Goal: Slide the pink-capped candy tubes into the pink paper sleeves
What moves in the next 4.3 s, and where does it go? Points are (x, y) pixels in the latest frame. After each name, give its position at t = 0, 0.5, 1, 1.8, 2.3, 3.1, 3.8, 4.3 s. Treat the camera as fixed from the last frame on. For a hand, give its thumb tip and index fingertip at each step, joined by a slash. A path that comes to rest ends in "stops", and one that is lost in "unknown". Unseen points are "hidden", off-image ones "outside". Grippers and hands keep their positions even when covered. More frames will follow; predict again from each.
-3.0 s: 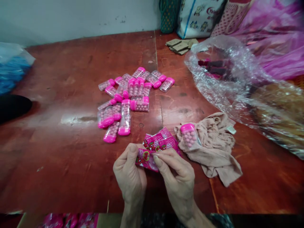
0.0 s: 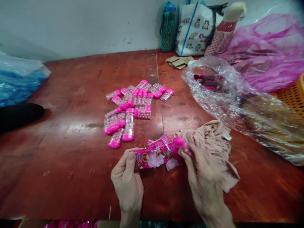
pink printed sleeve: (145, 159) (144, 159) (144, 153) (145, 144) (154, 145) (147, 150) (142, 149) hidden
pink-capped candy tube: (183, 147) (167, 164) (166, 165) (161, 162) (164, 165) (157, 170) (156, 168) (153, 168)
left hand: (133, 153)/(136, 151) (137, 151)/(140, 150) (148, 149)/(139, 144) (149, 150)/(155, 153) (160, 153)/(162, 153) (150, 157)/(153, 158) (149, 156)/(156, 157) unknown
right hand: (185, 154)/(184, 144) (167, 167)/(162, 157) (163, 169)/(159, 153) (160, 169)/(156, 168) (159, 167)/(156, 167) (156, 181)/(154, 166) (160, 175)/(153, 171) (157, 173)/(152, 166)

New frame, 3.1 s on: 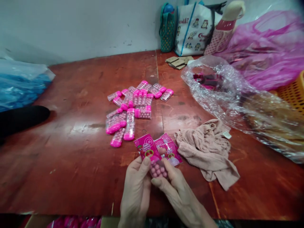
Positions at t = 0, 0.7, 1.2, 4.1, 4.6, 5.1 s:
pink printed sleeve: hidden hidden hidden (152, 154) (152, 154) (163, 157)
right hand: (156, 178)/(154, 165) (160, 173)/(153, 169) (157, 171)/(152, 164) (196, 149)/(193, 150) (172, 157)/(172, 155) (172, 164)/(167, 160)

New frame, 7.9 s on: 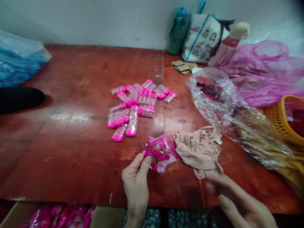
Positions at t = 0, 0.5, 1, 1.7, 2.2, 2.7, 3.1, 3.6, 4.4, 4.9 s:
pink printed sleeve: (157, 160) (168, 173) (166, 172) (169, 180) (163, 177) (172, 186) (170, 201) (110, 185) (98, 174) (110, 173)
pink-capped candy tube: (132, 125) (132, 125) (132, 125) (132, 125) (132, 125) (132, 125) (132, 125) (132, 125) (143, 144) (143, 167)
left hand: (149, 158)/(147, 153) (161, 165)/(162, 165) (157, 163)/(157, 161) (157, 166)/(159, 174) (151, 164)/(148, 163) (155, 170)/(151, 168) (158, 181)/(159, 180) (113, 170)/(109, 167) (98, 166)/(96, 165) (113, 164)/(111, 163)
right hand: (204, 191)/(202, 170) (174, 168)/(173, 181) (169, 167)/(168, 168) (174, 178)/(171, 190) (202, 218)/(197, 218) unknown

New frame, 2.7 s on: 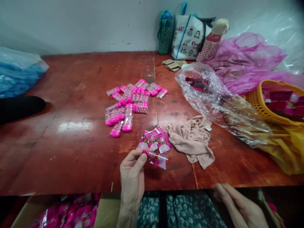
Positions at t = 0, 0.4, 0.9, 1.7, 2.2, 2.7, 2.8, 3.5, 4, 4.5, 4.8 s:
pink printed sleeve: (155, 159) (154, 166) (114, 160) (103, 155) (112, 154) (122, 156) (121, 155) (125, 154) (128, 152) (129, 151) (131, 152)
pink-capped candy tube: (128, 122) (128, 122) (128, 122) (137, 136) (137, 154) (147, 155) (148, 155) (149, 156) (150, 156) (149, 155) (150, 154)
left hand: (146, 154)/(143, 153) (149, 162)/(149, 161) (109, 157)/(106, 155) (96, 154)/(94, 154) (109, 152)/(107, 151) (119, 156)/(126, 150) (121, 155)/(124, 150) (129, 151)/(132, 146) (130, 152)/(133, 151) (131, 147)/(136, 144) (129, 144)/(138, 142)

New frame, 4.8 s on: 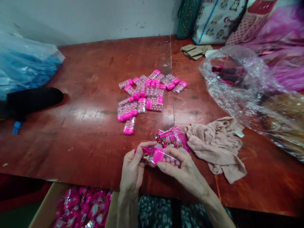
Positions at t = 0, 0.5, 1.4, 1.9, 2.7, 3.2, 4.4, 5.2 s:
pink printed sleeve: (146, 155) (145, 153) (142, 154) (144, 151) (148, 143) (146, 144) (148, 141) (150, 145)
pink-capped candy tube: (167, 159) (167, 157) (163, 158) (163, 159) (165, 153) (160, 155) (158, 158) (160, 159)
left hand: (144, 147)/(153, 144) (153, 153)/(155, 146) (143, 150)/(150, 151) (147, 148)/(149, 141) (150, 147)/(149, 141) (155, 152)/(156, 150) (152, 150)/(156, 157) (157, 154)/(159, 155)
right hand: (159, 165)/(158, 159) (159, 162)/(156, 151) (155, 162)/(150, 157) (157, 163)/(152, 161) (156, 158)/(157, 145) (157, 161)/(158, 169) (161, 151)/(153, 157) (160, 157)/(155, 155)

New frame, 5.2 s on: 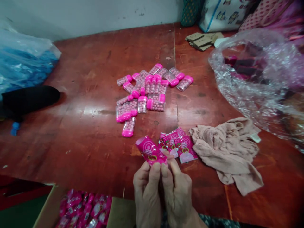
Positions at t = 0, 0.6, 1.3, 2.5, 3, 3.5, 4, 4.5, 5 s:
pink printed sleeve: (151, 151) (167, 144) (180, 146) (169, 146) (167, 148) (158, 150) (151, 143) (144, 147) (147, 149)
pink-capped candy tube: (161, 169) (162, 165) (166, 168) (163, 162) (160, 159) (166, 172) (163, 164) (156, 165) (160, 167)
left hand: (158, 164)/(161, 164) (170, 172)/(169, 168) (171, 170)/(167, 163) (163, 164)/(153, 153) (162, 163)/(154, 153) unknown
right hand: (162, 166)/(156, 163) (168, 153)/(166, 156) (167, 154)/(167, 159) (171, 156)/(161, 171) (165, 156)/(158, 166) (168, 158)/(161, 174) (160, 175)/(160, 168) (159, 165)/(155, 180) (159, 177)/(155, 171)

